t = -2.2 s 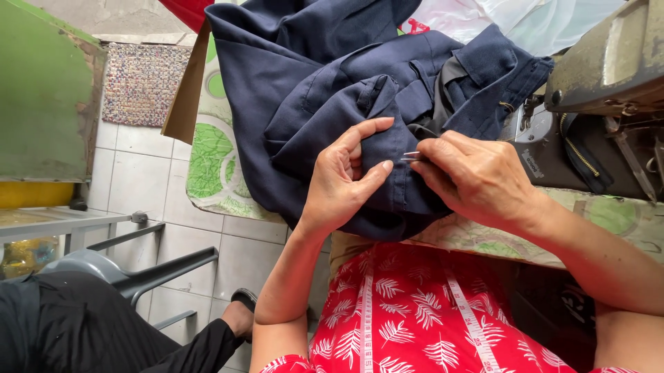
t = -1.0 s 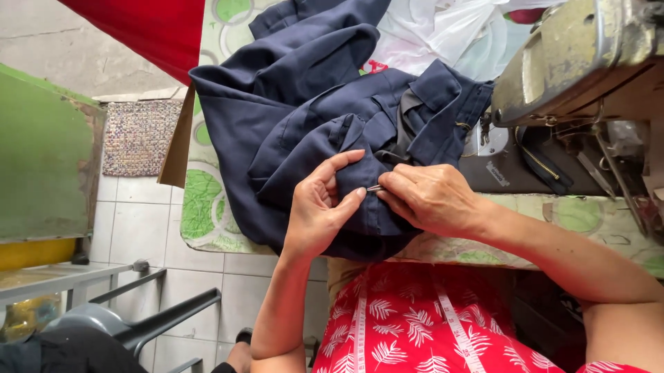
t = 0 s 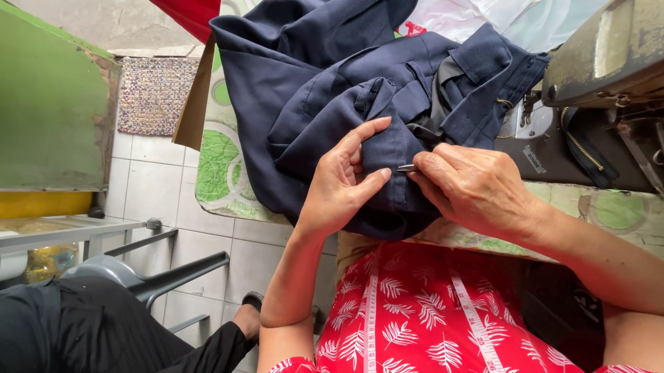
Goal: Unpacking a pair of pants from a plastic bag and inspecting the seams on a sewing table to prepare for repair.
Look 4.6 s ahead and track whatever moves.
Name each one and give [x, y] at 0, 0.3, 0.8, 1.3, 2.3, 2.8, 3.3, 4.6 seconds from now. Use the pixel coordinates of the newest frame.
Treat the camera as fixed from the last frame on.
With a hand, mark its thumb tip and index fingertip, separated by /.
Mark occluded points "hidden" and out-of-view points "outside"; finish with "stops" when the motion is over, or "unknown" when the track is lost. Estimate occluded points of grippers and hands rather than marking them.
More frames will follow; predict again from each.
small metal thread snips with blue handle: [409, 168] [409, 168] [410, 165] [409, 173] [405, 173] [408, 179] [406, 180] [436, 153]
left hand: [388, 170]/[387, 117] [389, 172]/[387, 121] [392, 169]/[389, 119] [388, 171]/[385, 124] [390, 171]/[386, 124] [390, 173]/[385, 126] [386, 173]/[381, 125] [405, 177]/[395, 164]
right hand: [417, 169]/[420, 168] [417, 170]/[420, 167] [411, 170]/[411, 166] [416, 174]/[419, 170] [410, 178]/[408, 171] [417, 181]/[420, 175] [414, 180]/[416, 176] [413, 170]/[418, 147]

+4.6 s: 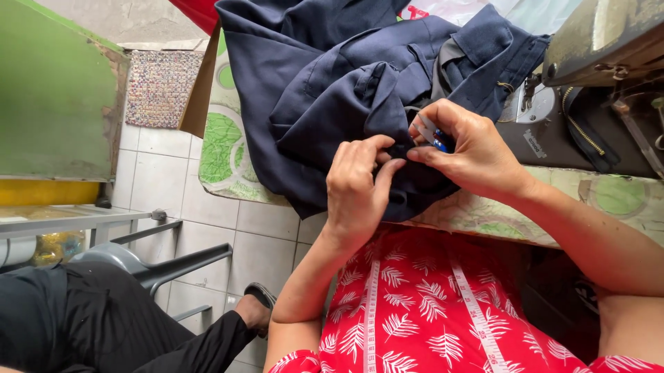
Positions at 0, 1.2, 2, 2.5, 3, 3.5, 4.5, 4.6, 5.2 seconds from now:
small metal thread snips with blue handle: [433, 136] [452, 143] [459, 154] [437, 187] [421, 122] [418, 130] [437, 114] [436, 114] [438, 109]
left hand: [401, 158]/[391, 143] [374, 158]/[376, 156] [384, 153]/[388, 132] [366, 152]/[376, 158] [368, 142]/[367, 135] [378, 138]/[374, 122] [390, 133]/[382, 115] [389, 133]/[383, 118] [404, 146]/[410, 130]
right hand: [410, 153]/[415, 129] [429, 168]/[438, 144] [437, 160]/[444, 155] [418, 191]/[416, 178] [407, 124]/[403, 113] [405, 133]/[406, 128] [412, 129]/[413, 126] [409, 130]/[413, 127] [410, 120]/[416, 113]

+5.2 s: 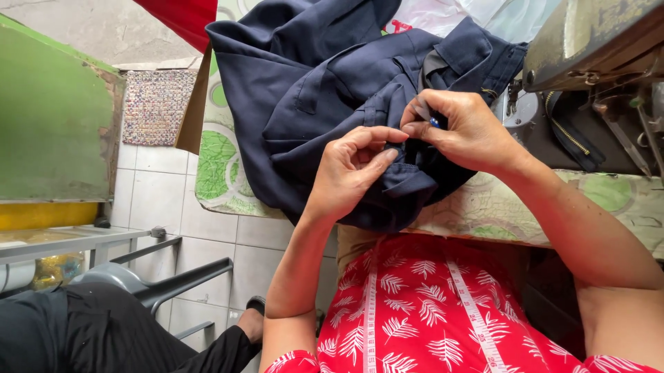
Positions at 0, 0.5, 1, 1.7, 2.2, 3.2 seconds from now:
small metal thread snips with blue handle: [427, 115] [425, 155] [424, 156] [422, 155] [434, 148] [492, 145]
left hand: [396, 153]/[401, 137] [406, 156]/[410, 139] [407, 158]/[410, 140] [411, 158]/[414, 143] [411, 159]/[412, 153] [388, 151]/[432, 128]
right hand: [402, 128]/[407, 120] [431, 163]/[427, 152] [442, 159]/[435, 157] [436, 161]/[437, 149] [419, 149]/[427, 149] [466, 151]/[470, 130]

